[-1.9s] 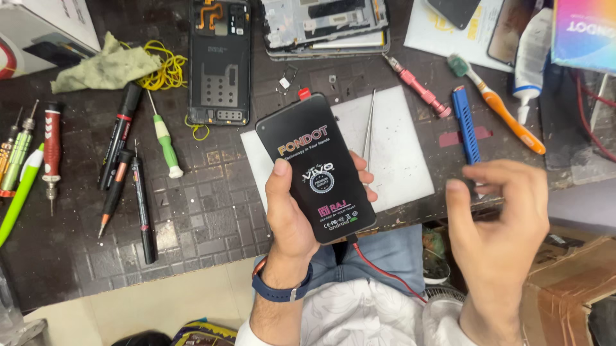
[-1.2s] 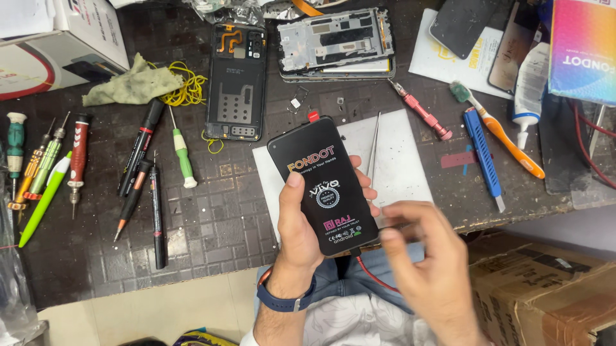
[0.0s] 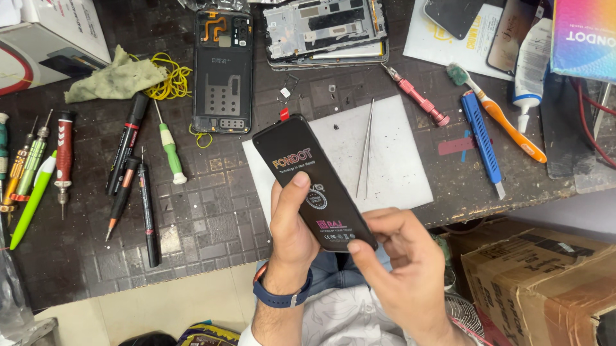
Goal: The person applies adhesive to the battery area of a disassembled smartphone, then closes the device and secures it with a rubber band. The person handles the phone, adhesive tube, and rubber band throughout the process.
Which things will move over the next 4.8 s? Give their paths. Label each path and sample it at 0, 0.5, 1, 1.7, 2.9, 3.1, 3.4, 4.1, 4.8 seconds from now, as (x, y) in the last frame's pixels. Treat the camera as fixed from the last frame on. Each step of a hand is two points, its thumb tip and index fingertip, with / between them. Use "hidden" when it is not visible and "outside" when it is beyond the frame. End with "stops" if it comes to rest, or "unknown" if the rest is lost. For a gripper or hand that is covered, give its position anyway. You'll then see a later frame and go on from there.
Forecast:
black smartphone without back cover: (314, 185) (299, 204) (293, 205) (295, 204) (300, 211) (316, 194) (343, 167) (371, 166) (372, 173)
white foam pad: (338, 170) (338, 170) (338, 170) (338, 170) (338, 170) (332, 164) (316, 152) (283, 212) (343, 179)
red charging cable: (411, 284) (473, 297) (373, 256) (391, 261) (408, 276) (421, 270) (442, 234) (452, 236) (479, 223)
white phone battery with yellow edge: hidden (320, 216) (311, 218) (312, 219) (317, 224) (331, 208) (356, 177) (383, 177) (385, 179)
left hand: (298, 172)/(319, 165) (231, 202)/(310, 157) (235, 189)/(300, 169) (238, 196)/(301, 175) (264, 203)/(311, 137) (255, 206)/(276, 129) (272, 205)/(252, 140) (276, 202)/(268, 176) (277, 179)/(261, 147)
right hand: (354, 246)/(366, 227) (341, 262)/(354, 263) (384, 243)/(403, 220) (358, 183)/(380, 169) (340, 224)/(329, 206) (357, 211)/(346, 192) (378, 176)/(374, 155) (406, 180)/(398, 164) (406, 175)/(397, 152)

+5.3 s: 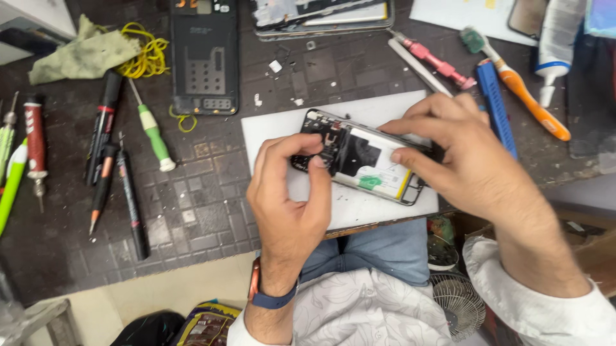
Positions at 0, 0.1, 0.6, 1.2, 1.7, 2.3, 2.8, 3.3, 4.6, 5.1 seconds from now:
blue and white T-7000 adhesive tube: (558, 37) (558, 37) (577, 20) (546, 57) (527, 96) outside (550, 193) (501, 185) (473, 177) (466, 180)
small white tube cap: (546, 96) (546, 96) (502, 120) (452, 148) (432, 163) (360, 78) stops
red charging cable: (511, 251) (515, 259) (534, 302) stops
white phone battery with yellow edge: (373, 163) (373, 163) (377, 165) (389, 167) (389, 167) (389, 167) (389, 167) (381, 164) stops
left hand: (315, 160)/(311, 144) (313, 158)/(310, 142) (328, 167)/(318, 150) (355, 183)/(318, 163) (436, 175)/(414, 181) (384, 95)/(362, 61) (384, 196)/(380, 175) (373, 187)/(370, 181) (367, 184)/(365, 176) (365, 180)/(363, 174)
right hand: (390, 159)/(384, 130) (394, 161)/(384, 132) (531, 67)/(580, 50) (526, 92)/(512, 90) (519, 103)/(498, 115) (523, 149)/(516, 148) (525, 203)/(537, 198) (465, 186)/(479, 177) (437, 182)/(445, 179) (427, 184)/(440, 176)

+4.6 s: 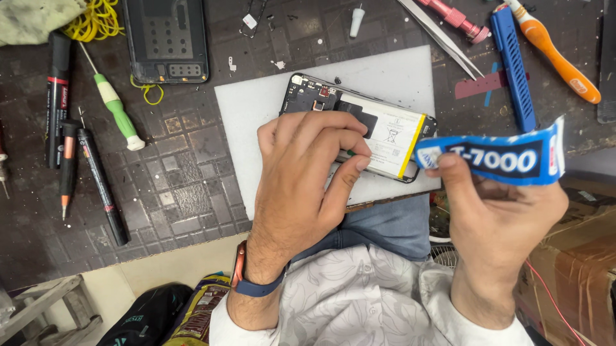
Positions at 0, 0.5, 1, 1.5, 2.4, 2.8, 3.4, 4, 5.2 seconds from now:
blue and white T-7000 adhesive tube: (491, 157) (483, 162) (456, 166) (477, 174) (493, 148) (492, 125) (467, 100) (484, 107) (432, 169)
left hand: (361, 160)/(359, 151) (358, 156)/(356, 149) (356, 153)/(351, 145) (356, 153)/(351, 145) (353, 154)/(351, 146) (353, 154)/(349, 146) (353, 152)/(347, 149) (355, 155)/(349, 153) (341, 151)/(337, 148)
right hand: (445, 155)/(455, 152) (433, 158)/(449, 150) (407, 156)/(420, 146) (434, 166)/(455, 157) (445, 142)/(470, 137) (443, 117)/(465, 117) (426, 102)/(448, 96) (433, 103)/(454, 96) (384, 164)/(390, 161)

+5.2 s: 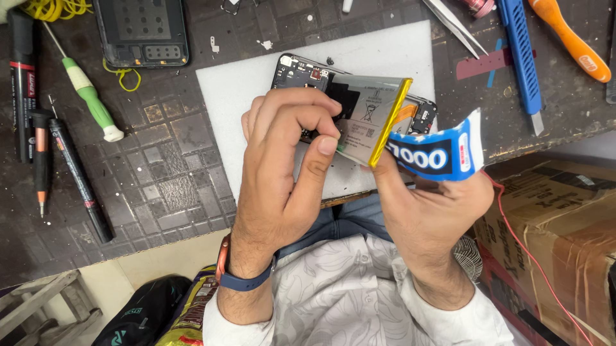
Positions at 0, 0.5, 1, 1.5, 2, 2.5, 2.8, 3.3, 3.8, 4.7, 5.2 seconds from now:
blue and white T-7000 adhesive tube: (433, 156) (447, 165) (453, 159) (466, 175) (500, 182) (505, 155) (481, 138) (462, 117) (528, 124) (507, 117) (570, 132)
left hand: (332, 137)/(329, 134) (331, 135)/(329, 135) (336, 134)/(330, 133) (337, 135)/(331, 134) (339, 138)/(333, 137) (337, 138)/(334, 137) (336, 137)/(333, 136) (333, 133)/(330, 135) (337, 137)/(331, 136) (346, 140)/(340, 140) (361, 152)/(355, 142)
right hand: (382, 151)/(388, 147) (393, 153)/(410, 142) (399, 149)/(422, 139) (419, 159)/(447, 156) (445, 155)/(468, 160) (455, 136)/(483, 138) (430, 125)/(457, 116) (402, 113)/(418, 108) (487, 121)/(512, 132) (452, 109)/(476, 106) (556, 135)/(549, 144)

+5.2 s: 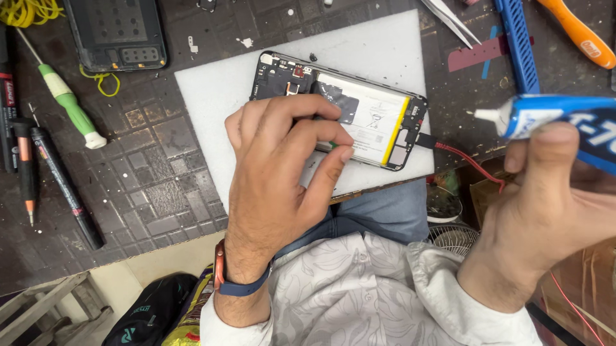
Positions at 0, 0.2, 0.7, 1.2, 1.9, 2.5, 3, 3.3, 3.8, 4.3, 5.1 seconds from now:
blue and white T-7000 adhesive tube: (563, 125) (571, 140) (584, 147) (585, 22) (489, 127) (435, 123) (439, 122) (440, 121) (446, 127) (452, 134) (528, 169)
left hand: (347, 153)/(340, 144) (355, 154)/(348, 119) (373, 159)/(373, 119) (341, 160)/(337, 105) (338, 147)/(336, 138) (331, 155)/(332, 135) (328, 167)/(327, 161) (327, 166)/(325, 161) (330, 168)/(325, 161) (327, 164)/(327, 154) (338, 162)/(353, 149)
right hand: (547, 128)/(542, 138) (558, 153)/(543, 161) (592, 175)/(557, 188) (608, 53)/(594, 41) (438, 124)/(466, 104) (394, 132)/(409, 116) (392, 129)/(411, 116) (391, 123)/(408, 114) (390, 123)/(410, 108) (398, 126)/(416, 115) (476, 165)/(526, 160)

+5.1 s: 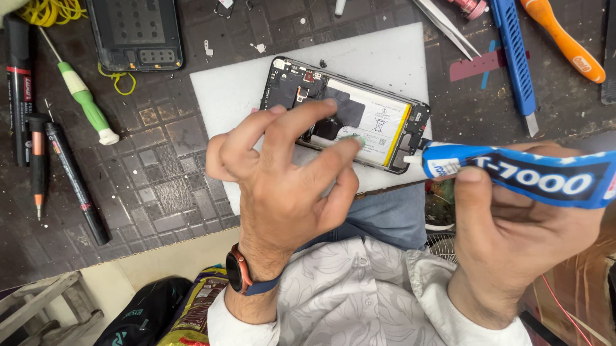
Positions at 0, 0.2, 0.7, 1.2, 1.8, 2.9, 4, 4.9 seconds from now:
blue and white T-7000 adhesive tube: (520, 173) (523, 174) (502, 163) (464, 133) (441, 100) (514, 123) (552, 153) (542, 140)
left hand: (340, 163)/(355, 150) (341, 163)/(351, 156) (331, 152)/(349, 136) (334, 154)/(351, 144) (334, 152)/(337, 151) (349, 162)/(343, 143) (346, 164)/(351, 148) (343, 149)/(333, 118)
right hand: (471, 169)/(518, 165) (473, 172)/(519, 170) (455, 154)/(487, 140) (424, 131)/(455, 111) (401, 114)/(440, 73) (477, 123)/(509, 123) (520, 153)/(540, 154) (534, 157)/(561, 137)

